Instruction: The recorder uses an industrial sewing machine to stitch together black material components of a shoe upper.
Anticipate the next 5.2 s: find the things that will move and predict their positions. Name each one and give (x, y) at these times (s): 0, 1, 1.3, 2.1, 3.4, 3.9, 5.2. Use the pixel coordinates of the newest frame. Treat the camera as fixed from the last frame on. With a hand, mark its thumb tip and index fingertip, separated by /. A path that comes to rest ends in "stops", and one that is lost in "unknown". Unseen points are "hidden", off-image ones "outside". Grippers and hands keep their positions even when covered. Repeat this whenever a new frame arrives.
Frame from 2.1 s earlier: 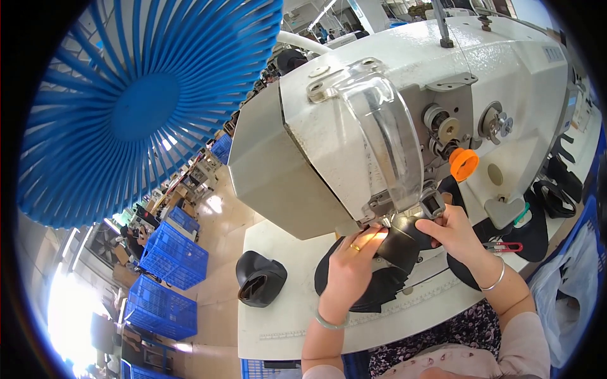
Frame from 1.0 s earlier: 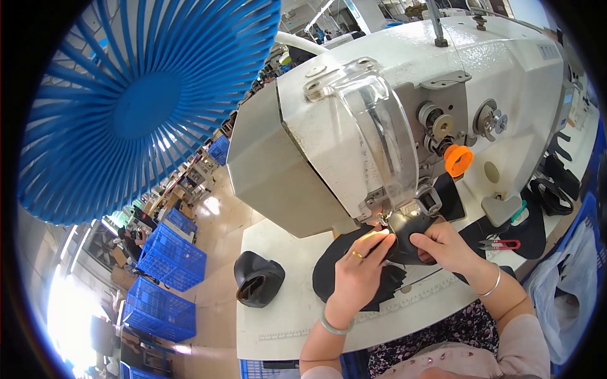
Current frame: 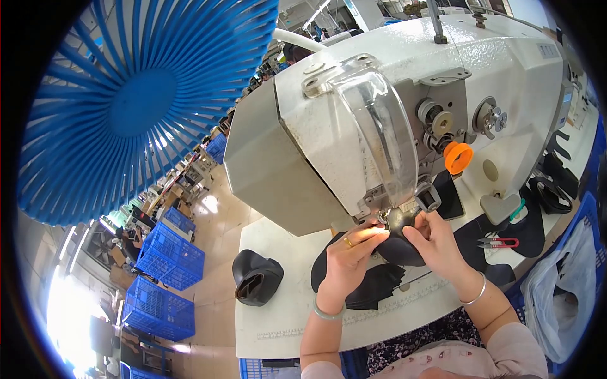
black stitched shoe upper: (399, 242) (401, 245) (400, 243) (406, 239) (409, 225) (412, 220) (430, 219)
left hand: (372, 247)/(385, 234) (373, 240)/(385, 230) (367, 242)/(381, 230) (368, 241)/(381, 234) (371, 247)/(387, 231) (375, 242)/(386, 232) (381, 255)/(386, 248)
right hand: (406, 230)/(419, 229) (406, 226)/(417, 215) (404, 221)/(416, 213) (402, 214)/(417, 211) (403, 204)/(415, 197) (411, 195)/(419, 195) (437, 194)/(440, 194)

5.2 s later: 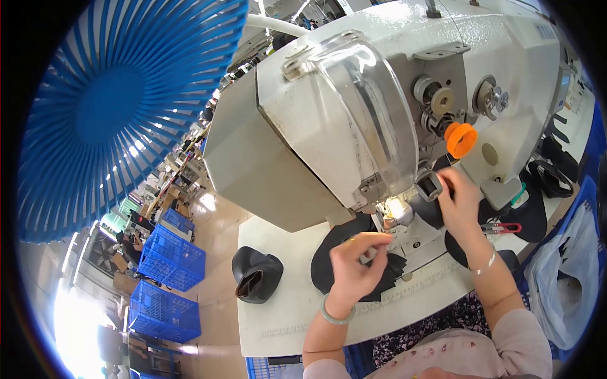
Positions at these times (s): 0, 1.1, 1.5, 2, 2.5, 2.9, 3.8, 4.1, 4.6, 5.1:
black stitched shoe upper: (429, 208) (417, 286) (391, 280) (229, 262) (252, 276) (265, 267) (260, 269) stops
black shoe quarter section: (551, 178) (551, 178) (551, 178) (551, 178) (551, 178) (550, 179) (441, 278) (433, 284) (427, 254) (408, 233)
black U-shaped vamp piece: (324, 260) (324, 260) (324, 260) (324, 260) (324, 260) (324, 260) (324, 260) (324, 260) (350, 277) (349, 275)
left hand: (379, 246)/(385, 239) (408, 293)/(391, 269) (392, 357)/(390, 354) (254, 298)/(250, 287) (264, 301)/(250, 289) (270, 284)/(255, 276) (419, 297)/(428, 286) (416, 297)/(422, 293) (361, 236)/(358, 217) (358, 234)/(354, 219)
right hand: (434, 181)/(438, 180) (439, 291)/(433, 279) (415, 292)/(409, 280) (417, 313)/(402, 297) (503, 230)/(502, 226) (549, 199)/(552, 189) (465, 295)/(464, 292) (446, 276)/(440, 233) (443, 251)/(422, 242) (425, 231)/(409, 229)

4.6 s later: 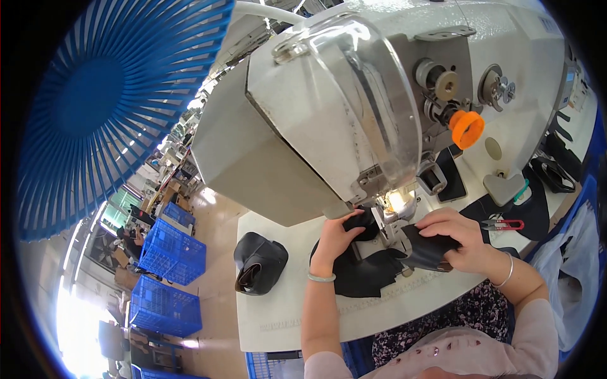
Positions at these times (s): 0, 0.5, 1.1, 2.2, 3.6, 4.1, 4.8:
black shoe quarter section: (429, 248) (408, 225) (406, 224) (410, 220) (409, 219) (403, 222) (396, 225)
black U-shaped vamp piece: (351, 270) (350, 269) (379, 272) (390, 269) (397, 276) (395, 273) (391, 274)
left hand: (362, 229)/(359, 210) (359, 227)/(355, 211) (385, 248)/(386, 220) (388, 243)/(386, 217) (373, 239)/(388, 217) (370, 234)/(385, 214) (371, 233)/(386, 216)
right hand: (445, 246)/(423, 236) (427, 225)/(411, 223) (419, 232)/(409, 222) (420, 219)/(405, 214) (405, 226)/(413, 254) (400, 219)/(410, 248) (403, 213)/(411, 238)

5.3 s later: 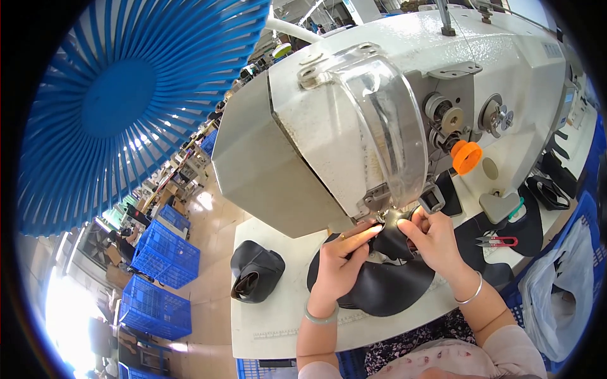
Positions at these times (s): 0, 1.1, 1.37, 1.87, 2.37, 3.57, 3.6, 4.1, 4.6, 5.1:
black shoe quarter section: (394, 238) (402, 236) (405, 237) (402, 230) (405, 231) (411, 236) (411, 236) (410, 234) (411, 228) (413, 225)
black U-shaped vamp piece: (389, 286) (405, 283) (409, 284) (405, 277) (402, 285) (414, 280) (415, 280) (408, 274) (417, 270) (420, 264)
left hand: (366, 250)/(377, 230) (381, 249)/(381, 227) (384, 247)/(382, 229) (370, 250)/(367, 236) (414, 253)/(408, 230) (396, 281)/(400, 270) (396, 281)/(400, 271) (369, 260)/(386, 235) (380, 260)/(387, 233) (372, 257)/(386, 230)
right hand: (400, 225)/(416, 229) (402, 218)/(413, 204) (403, 216)/(411, 203) (407, 210)/(415, 205) (426, 195)/(422, 191) (407, 224)/(422, 221) (407, 222)/(422, 222) (407, 219)/(418, 217) (408, 215)/(426, 208) (412, 206)/(419, 205)

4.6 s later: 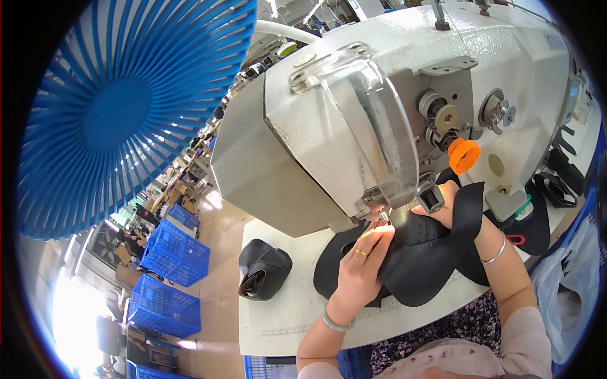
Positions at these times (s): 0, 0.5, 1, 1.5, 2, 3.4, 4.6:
black U-shaped vamp piece: (422, 269) (424, 264) (428, 257) (413, 247) (428, 260) (406, 262) (414, 261)
left hand: (384, 259)/(392, 232) (377, 256)/(390, 229) (372, 254)/(390, 230) (380, 250)/(382, 230) (384, 258)/(396, 235) (370, 256)/(386, 228) (378, 280)/(400, 240)
right hand: (413, 213)/(431, 206) (417, 204)/(425, 203) (414, 192)/(418, 192) (415, 193)/(415, 192) (417, 201)/(424, 196) (419, 196)/(425, 199) (416, 206)/(417, 201)

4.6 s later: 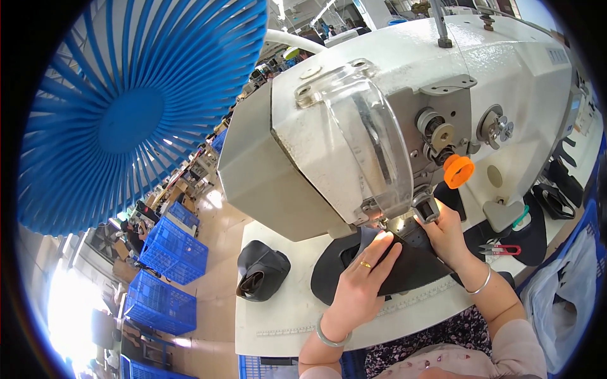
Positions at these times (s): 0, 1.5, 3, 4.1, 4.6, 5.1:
black U-shaped vamp piece: (411, 267) (396, 272) (403, 265) (409, 263) stops
left hand: (375, 285)/(398, 247) (369, 272)/(389, 241) stops
right hand: (415, 213)/(416, 209) (414, 215)/(424, 218) (417, 205)/(422, 208) (414, 217)/(428, 226) (414, 231)/(427, 228) (414, 220)/(425, 228)

